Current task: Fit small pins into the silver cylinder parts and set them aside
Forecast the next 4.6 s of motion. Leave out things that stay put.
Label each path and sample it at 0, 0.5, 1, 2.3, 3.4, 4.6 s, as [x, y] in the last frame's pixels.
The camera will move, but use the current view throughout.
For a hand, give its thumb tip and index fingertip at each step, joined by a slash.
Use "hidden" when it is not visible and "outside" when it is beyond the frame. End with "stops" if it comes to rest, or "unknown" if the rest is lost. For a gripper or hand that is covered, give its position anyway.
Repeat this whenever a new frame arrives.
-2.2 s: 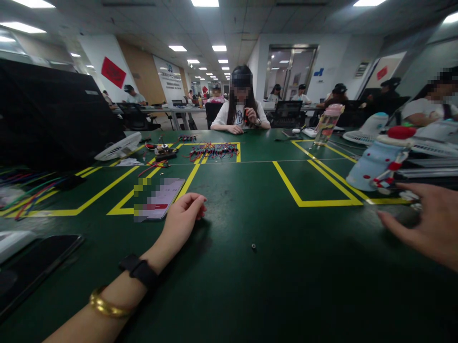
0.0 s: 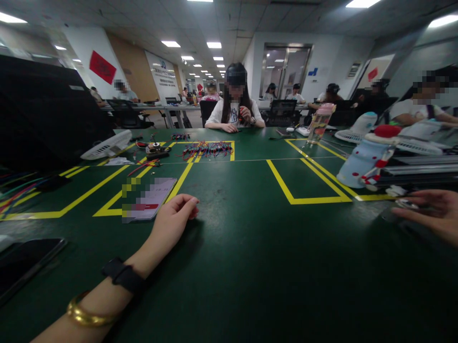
silver metal cylinder: [398, 211] [394, 209] [281, 225] [256, 254] [247, 232] [263, 234]
left hand: [199, 200]/[199, 204] [199, 200]/[199, 203] [201, 202]/[201, 206] [251, 262]/[261, 253] [246, 244]/[245, 228] [245, 240]/[248, 241]
right hand: [395, 208]/[407, 198] [388, 206]/[407, 204] [289, 231]/[290, 209] [264, 234]/[259, 241] [265, 239]/[258, 222] [264, 248]/[261, 226]

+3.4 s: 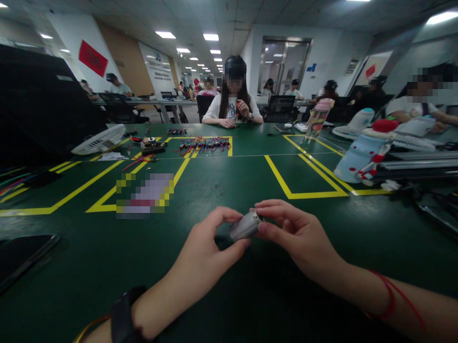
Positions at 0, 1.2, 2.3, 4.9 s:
silver metal cylinder: [245, 226] [262, 227] [391, 208] [391, 208]
left hand: [244, 238]/[243, 222] [243, 235]/[246, 235] [191, 192]/[192, 197] [195, 196]/[195, 200]
right hand: [263, 232]/[257, 216] [263, 241]/[259, 221] [349, 211]/[351, 193] [408, 197]/[415, 199]

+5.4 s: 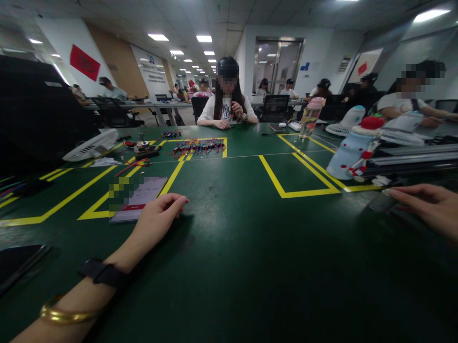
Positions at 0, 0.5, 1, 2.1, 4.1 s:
silver metal cylinder: [382, 202] [385, 200] [294, 211] [246, 230] [381, 203]
left hand: [188, 199]/[188, 203] [187, 199]/[188, 204] [188, 201]/[189, 205] [230, 206]/[233, 207] [188, 194]/[196, 205]
right hand: [391, 190]/[398, 195] [375, 202]/[395, 193] [298, 222]/[299, 202] [246, 248]/[246, 216] [352, 205]/[358, 185]

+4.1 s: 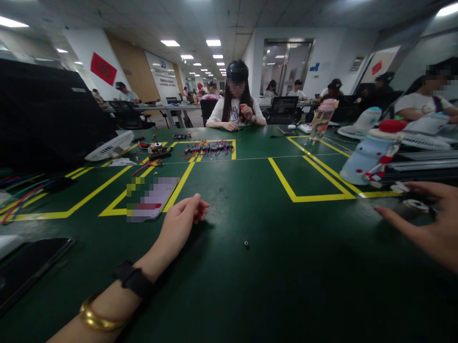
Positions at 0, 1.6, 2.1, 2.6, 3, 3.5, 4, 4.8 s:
silver metal cylinder: [406, 212] [403, 211] [403, 211] [397, 208] [397, 206] [261, 233] [259, 232] [264, 232]
left hand: [201, 195]/[208, 206] [200, 197]/[205, 201] [202, 197]/[205, 202] [202, 198]/[205, 203] [205, 200]/[207, 205] [208, 204]/[209, 208] [247, 223]/[255, 220] [251, 240]/[255, 237]

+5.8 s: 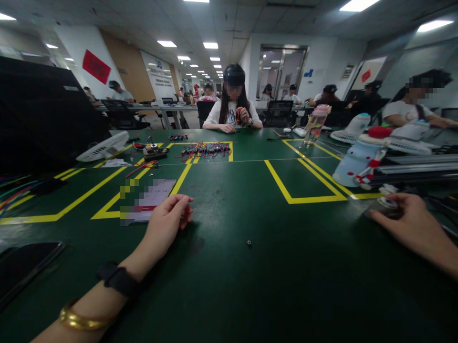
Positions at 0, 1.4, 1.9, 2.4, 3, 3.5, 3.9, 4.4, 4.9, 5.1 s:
silver metal cylinder: [381, 210] [380, 210] [380, 210] [381, 211] [332, 215] [257, 235] [256, 237] [265, 236] stops
left hand: [192, 198]/[194, 201] [196, 204]/[196, 200] [197, 204]/[197, 200] [197, 204]/[198, 203] [200, 206]/[201, 206] [203, 208]/[204, 207] [245, 229]/[256, 226] [248, 238]/[251, 237] [226, 214]/[234, 216] [196, 199]/[202, 204]
right hand: [371, 207]/[388, 196] [389, 201]/[402, 201] [393, 200]/[405, 201] [391, 212]/[398, 202] [334, 221]/[340, 202] [262, 254]/[259, 231] [257, 259]/[259, 221] [265, 252]/[259, 228] stops

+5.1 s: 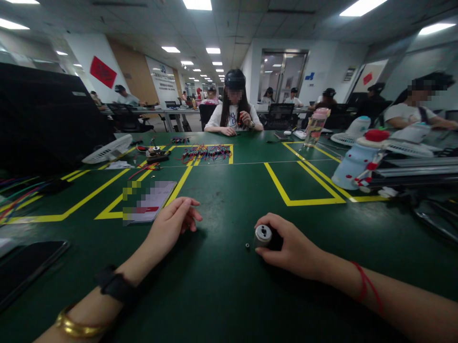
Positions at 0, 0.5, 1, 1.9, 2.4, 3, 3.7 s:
silver metal cylinder: [262, 237] [379, 213] [381, 213] [381, 213] [381, 213] [381, 212] hidden
left hand: [194, 200]/[201, 206] [195, 202]/[200, 208] [195, 204]/[200, 209] [197, 205]/[201, 211] [197, 205]/[202, 211] [197, 206]/[202, 211] [201, 209]/[204, 212]
right hand: [261, 253]/[256, 233] [370, 214]/[376, 202] [272, 246]/[266, 230] [391, 204]/[392, 202] [394, 205]/[393, 200] [387, 211]/[385, 194] unknown

